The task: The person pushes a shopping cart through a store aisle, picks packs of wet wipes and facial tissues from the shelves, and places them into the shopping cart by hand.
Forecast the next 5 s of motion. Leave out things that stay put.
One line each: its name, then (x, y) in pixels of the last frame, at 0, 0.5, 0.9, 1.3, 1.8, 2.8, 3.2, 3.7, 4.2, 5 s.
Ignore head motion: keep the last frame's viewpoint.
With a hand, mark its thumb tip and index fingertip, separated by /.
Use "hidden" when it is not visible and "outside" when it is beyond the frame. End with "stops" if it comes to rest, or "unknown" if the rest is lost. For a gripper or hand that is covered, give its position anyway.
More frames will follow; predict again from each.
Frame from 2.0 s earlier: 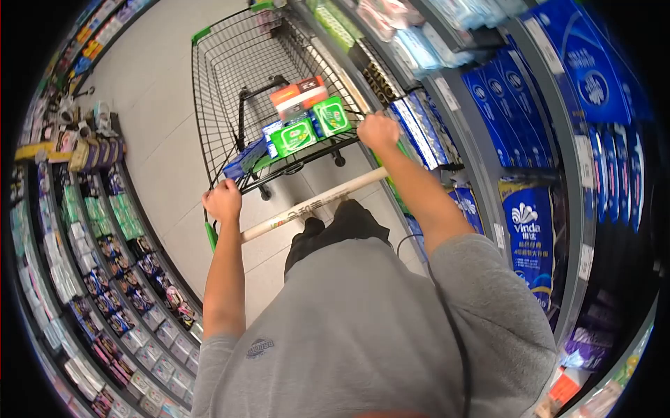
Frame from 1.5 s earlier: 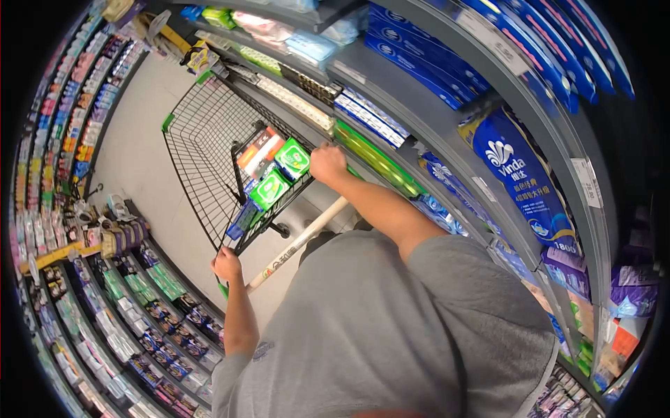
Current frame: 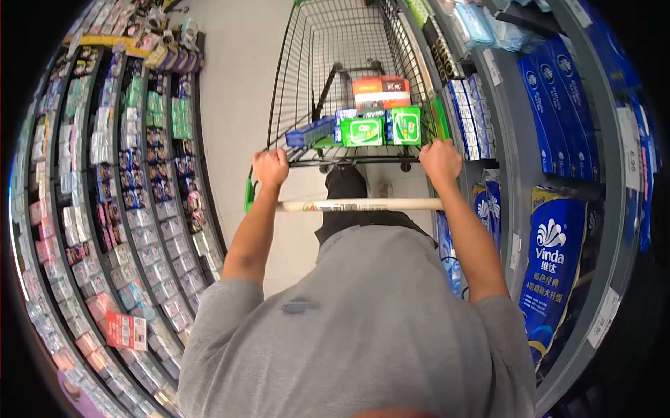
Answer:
wire shopping cart with green corners: (351, 94) (363, 95) (366, 94) (363, 94) (362, 103) (354, 172) (354, 204) (375, 233) (387, 260) (382, 300)
left hand: (280, 149)/(280, 159) (283, 149)/(286, 158) (282, 152)/(285, 163) (279, 153)/(281, 162) (277, 160)/(279, 169) (281, 221)/(281, 223) (287, 248)/(287, 249) (298, 268)/(297, 266) (307, 295)/(308, 293) (306, 320)/(308, 317)
right hand: (431, 146)/(437, 149) (432, 148)/(438, 150) (432, 154)/(437, 155) (429, 158)/(434, 160) (428, 169)/(434, 171) (426, 246)/(434, 244) (430, 269)/(438, 266) (432, 291)/(437, 285) (436, 307)/(441, 302) (423, 335)/(427, 331)

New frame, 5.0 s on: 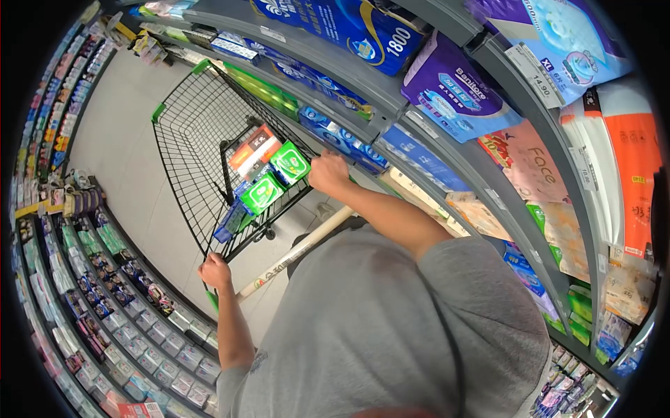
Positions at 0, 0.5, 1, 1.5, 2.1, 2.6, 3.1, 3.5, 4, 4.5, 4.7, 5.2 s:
wire shopping cart with green corners: (230, 162) (245, 169) (267, 183) (297, 199) (317, 207) (327, 195) (318, 198) stops
large orange and white tissue pack: (628, 178) (628, 178) (628, 178) (628, 178) (628, 178) (628, 178) (628, 178) (628, 178) (628, 178) (628, 178) (636, 183) (636, 215)
left hand: (211, 254)/(220, 258) (231, 272)/(237, 276) (267, 293)/(272, 296) (310, 307)/(312, 309) (331, 311)/(329, 312) (340, 301)/(338, 301) (431, 238)/(428, 225) (512, 218)/(514, 200) (623, 147)/(619, 94) (628, 106)/(612, 76) (635, 121)/(616, 83) (622, 184)/(625, 135)
right hand: (316, 171)/(321, 168) (334, 190)/(341, 182) (369, 210)/(374, 197) (404, 220)/(411, 211) (429, 234)/(433, 225) (447, 223)/(444, 208) (632, 211)/(641, 198) unknown

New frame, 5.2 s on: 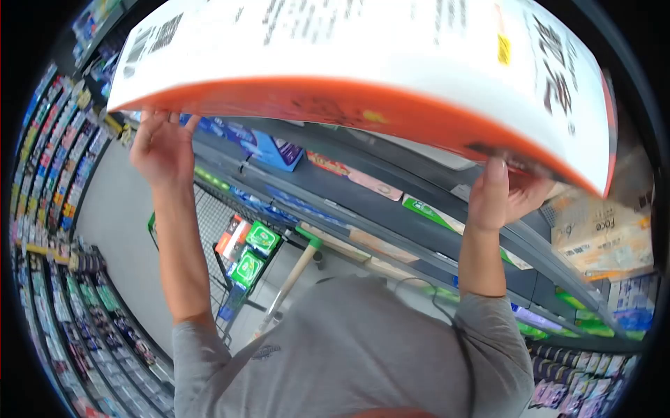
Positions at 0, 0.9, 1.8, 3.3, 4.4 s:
large orange and white tissue pack: (366, 68) (225, 241) (204, 261) (287, 317) (287, 317)
left hand: (155, 116)/(159, 84) (195, 303)/(191, 293) (221, 355)/(214, 352) (231, 299)/(234, 306) (234, 312)/(238, 320)
right hand: (496, 166)/(539, 140) (189, 270)/(153, 231) (184, 279)/(163, 271) (295, 268)/(294, 257) (326, 292)/(300, 272)

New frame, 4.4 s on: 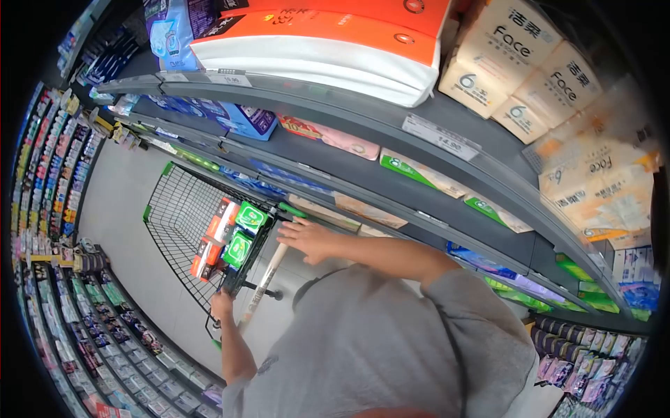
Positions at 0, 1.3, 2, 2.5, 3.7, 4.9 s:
wire shopping cart with green corners: (207, 232) (263, 299) (330, 307) (359, 309) (384, 316) (377, 317)
beige and yellow Face tissue pack: (605, 186) (605, 186) (605, 186) (605, 186) (613, 192) (622, 306)
left hand: (223, 286)/(228, 294) (298, 338)/(299, 338) (348, 351)/(349, 351) (376, 351)/(370, 348) unknown
right hand: (308, 258)/(280, 238) (381, 299)/(378, 295) (438, 308)/(436, 305) (461, 304)/(458, 301) (462, 318)/(456, 311) (463, 316)/(456, 310)

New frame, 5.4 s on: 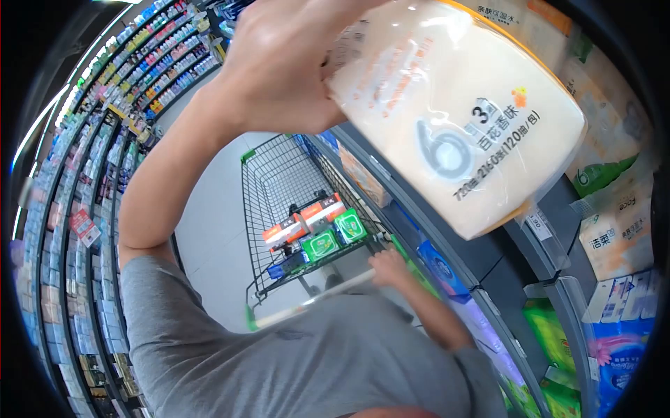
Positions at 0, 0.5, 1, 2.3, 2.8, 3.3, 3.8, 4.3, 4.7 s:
wire shopping cart with green corners: (298, 211) (305, 227) (299, 220) (305, 203) (306, 202) (304, 213) (304, 208) stops
beige and yellow Face tissue pack: (455, 113) (240, 154) (252, 182) (291, 207) (297, 200) stops
beige and yellow Face tissue pack: (529, 26) (529, 26) (529, 26) (529, 26) (529, 26) (529, 26) (528, 67) (547, 67) (485, 72)
left hand: (376, 72)/outside (213, 158)/(143, 95) (236, 197)/(222, 164) (291, 216)/(275, 209) (318, 157)/(314, 144) (467, 45)/(481, 16) (493, 15)/outside (460, 41)/outside (404, 67)/outside

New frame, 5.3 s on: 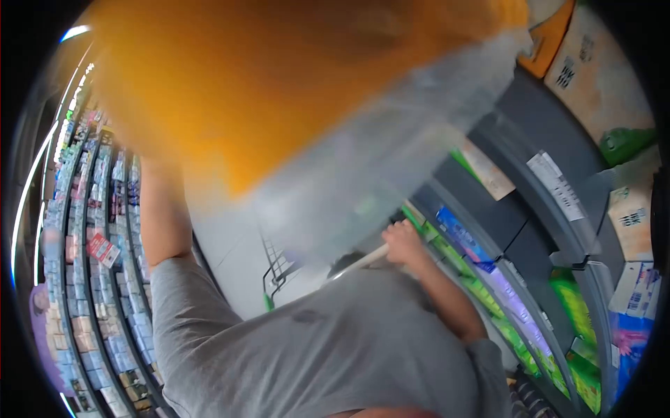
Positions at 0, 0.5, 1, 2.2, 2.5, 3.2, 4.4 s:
wire shopping cart with green corners: (298, 225) (305, 186) (305, 193) (316, 186) (317, 187) (308, 191) (307, 238)
beige and yellow Face tissue pack: (304, 94) (156, 144) (259, 150) (296, 163) stops
left hand: (263, 57)/(173, 1) (165, 191)/(112, 181) (252, 156)/(226, 140) (309, 195)/(306, 194) (302, 227)/(298, 227) (294, 259)/(295, 261) (308, 294)/(309, 292)
right hand: (392, 248)/(390, 241) (392, 250)/(389, 244) (393, 249)/(389, 243) (393, 250)/(390, 244) (391, 248)/(389, 243) (391, 246)/(389, 241) (403, 294)/(402, 290)

